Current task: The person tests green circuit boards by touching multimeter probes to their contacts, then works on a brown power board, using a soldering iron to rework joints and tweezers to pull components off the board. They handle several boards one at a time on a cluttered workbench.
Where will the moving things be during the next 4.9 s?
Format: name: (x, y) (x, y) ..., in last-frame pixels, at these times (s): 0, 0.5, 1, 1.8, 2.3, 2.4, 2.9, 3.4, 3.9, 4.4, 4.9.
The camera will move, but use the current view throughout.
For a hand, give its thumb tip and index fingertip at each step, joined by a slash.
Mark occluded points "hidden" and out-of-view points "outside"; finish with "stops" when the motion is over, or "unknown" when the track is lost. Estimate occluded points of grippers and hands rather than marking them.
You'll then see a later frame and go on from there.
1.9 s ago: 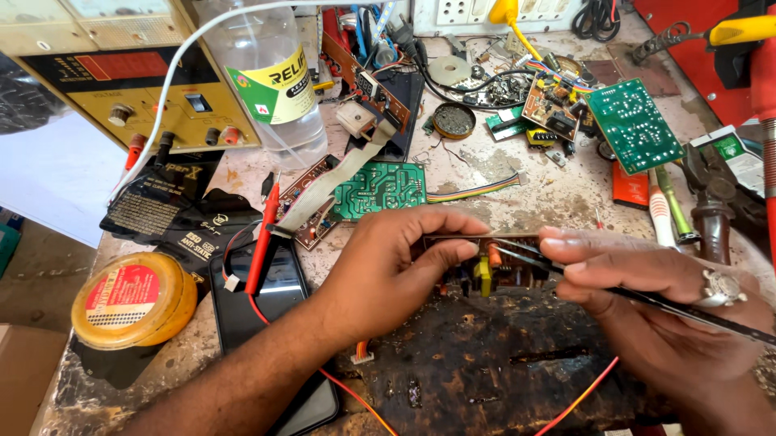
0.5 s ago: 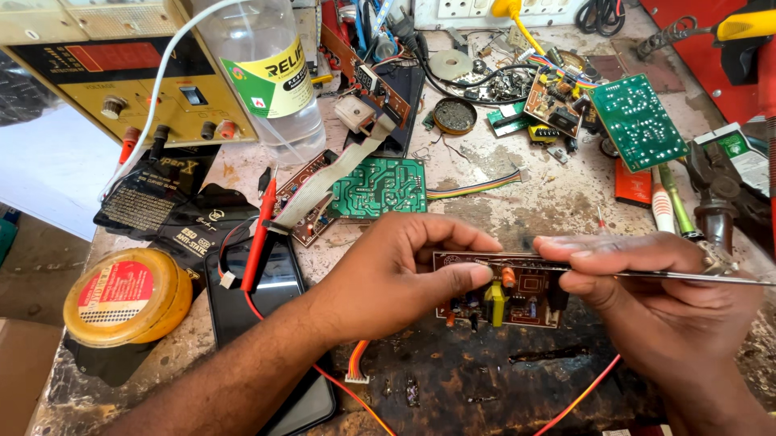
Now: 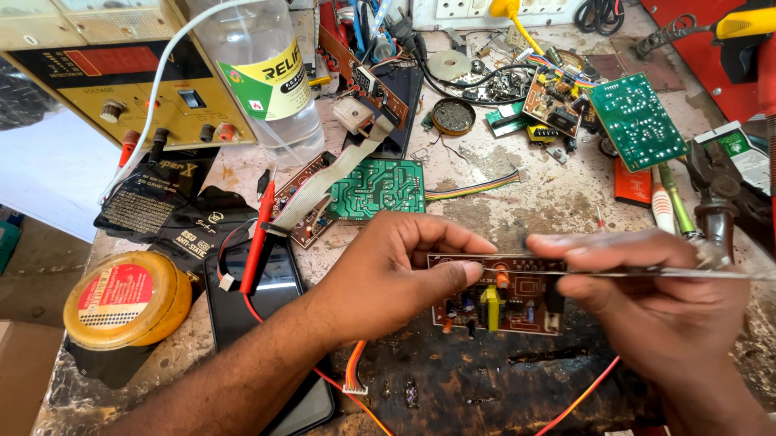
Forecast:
brown power board with green underside: (497, 293) (499, 287) (499, 271) (492, 272) (493, 271) (494, 272) (499, 281) (510, 295) (509, 290) (513, 292) (511, 286)
black metal tweezers: (637, 274) (673, 234) (645, 247) (610, 219) (614, 225) (615, 226) (656, 192) (538, 222) (530, 227) stops
yellow soldering iron: (740, 24) (740, 24) (740, 24) (740, 24) (740, 24) (740, 24) (740, 24) (740, 24) (740, 24) outside (605, 52)
left hand: (474, 275)/(490, 258) (478, 272)/(494, 255) (475, 275)/(486, 254) (481, 278)/(489, 259) (482, 280)/(485, 258) (481, 279)/(485, 258) (482, 285)/(488, 268) (486, 295)/(488, 273) (484, 303)/(476, 289) (481, 306)/(471, 298) (472, 309)/(471, 299)
right hand: (574, 279)/(590, 261) (670, 243)/(673, 222) (622, 249)/(654, 229) (539, 268)/(537, 241) (539, 269)/(536, 239) (537, 268)/(537, 239) (598, 219)/(600, 180) (542, 255)/(562, 234) (707, 89)/outside outside (594, 43)/(586, 63)

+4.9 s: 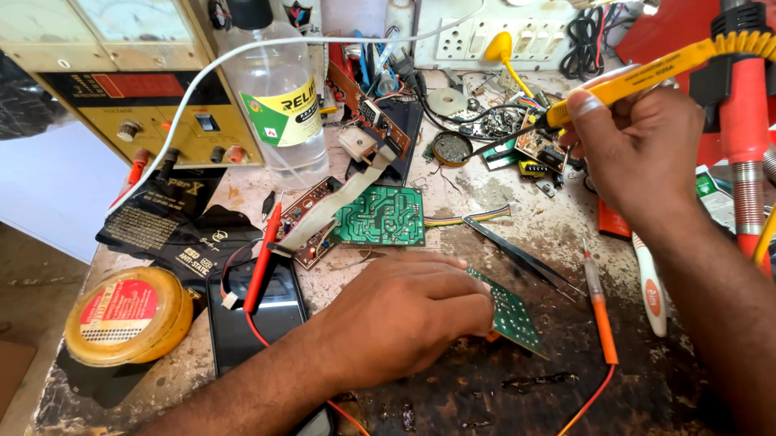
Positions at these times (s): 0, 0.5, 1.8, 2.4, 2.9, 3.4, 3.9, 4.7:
yellow soldering iron: (588, 102) (716, 170) (659, 211) stops
left hand: (467, 334)/(467, 324) (477, 325)/(460, 313) (475, 323)/(468, 303) (477, 327)/(468, 313) (476, 324)/(466, 312) stops
right hand: (579, 92)/(571, 108) (758, 158)/(718, 186) (679, 187)/(659, 218) (679, 187)/(657, 218) (677, 188)/(658, 217) (680, 187)/(659, 219) (689, 188)/(664, 217) (688, 192)/(668, 221)

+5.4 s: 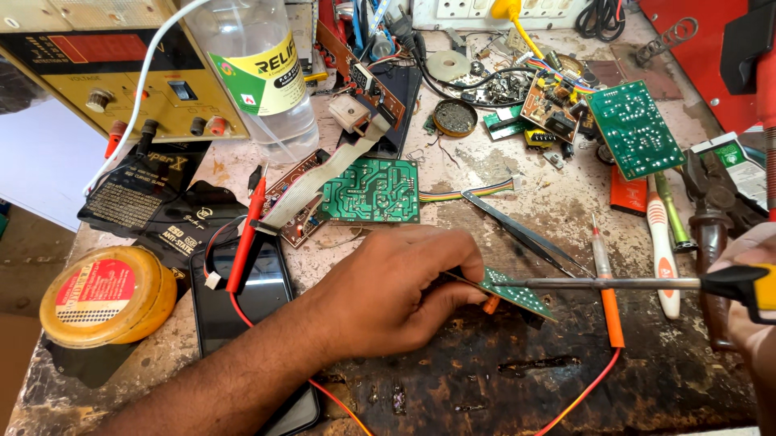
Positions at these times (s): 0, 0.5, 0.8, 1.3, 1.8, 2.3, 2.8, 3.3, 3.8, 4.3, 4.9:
brown power board with green underside: (507, 294) (506, 294) (507, 294) (507, 293) (494, 270) (487, 279) (472, 246) (467, 242) (448, 228) (416, 175) (421, 181)
yellow soldering iron: (752, 287) (753, 307) (754, 349) (663, 326) (575, 303) (651, 331) (722, 417) (665, 415) (771, 391) (703, 362) (704, 381)
left hand: (475, 299)/(464, 280) (472, 300)/(462, 289) (471, 299)/(461, 288) (477, 301)/(463, 287) (469, 317)/(463, 297) (478, 341)/(477, 260) (471, 339)/(464, 211) (472, 336)/(455, 211) (470, 307)/(433, 192) (451, 238)/(392, 131) (416, 210)/(390, 146)
right hand: (742, 245)/(720, 259) (726, 268)/(712, 270) (718, 289)/(708, 283) (695, 310)/(692, 292) (529, 336)/(547, 308) (631, 351)/(648, 316) (741, 414)/(715, 376) (707, 401)/(671, 381) (752, 385)/(762, 354) (706, 369)/(735, 349) (688, 370)/(731, 365)

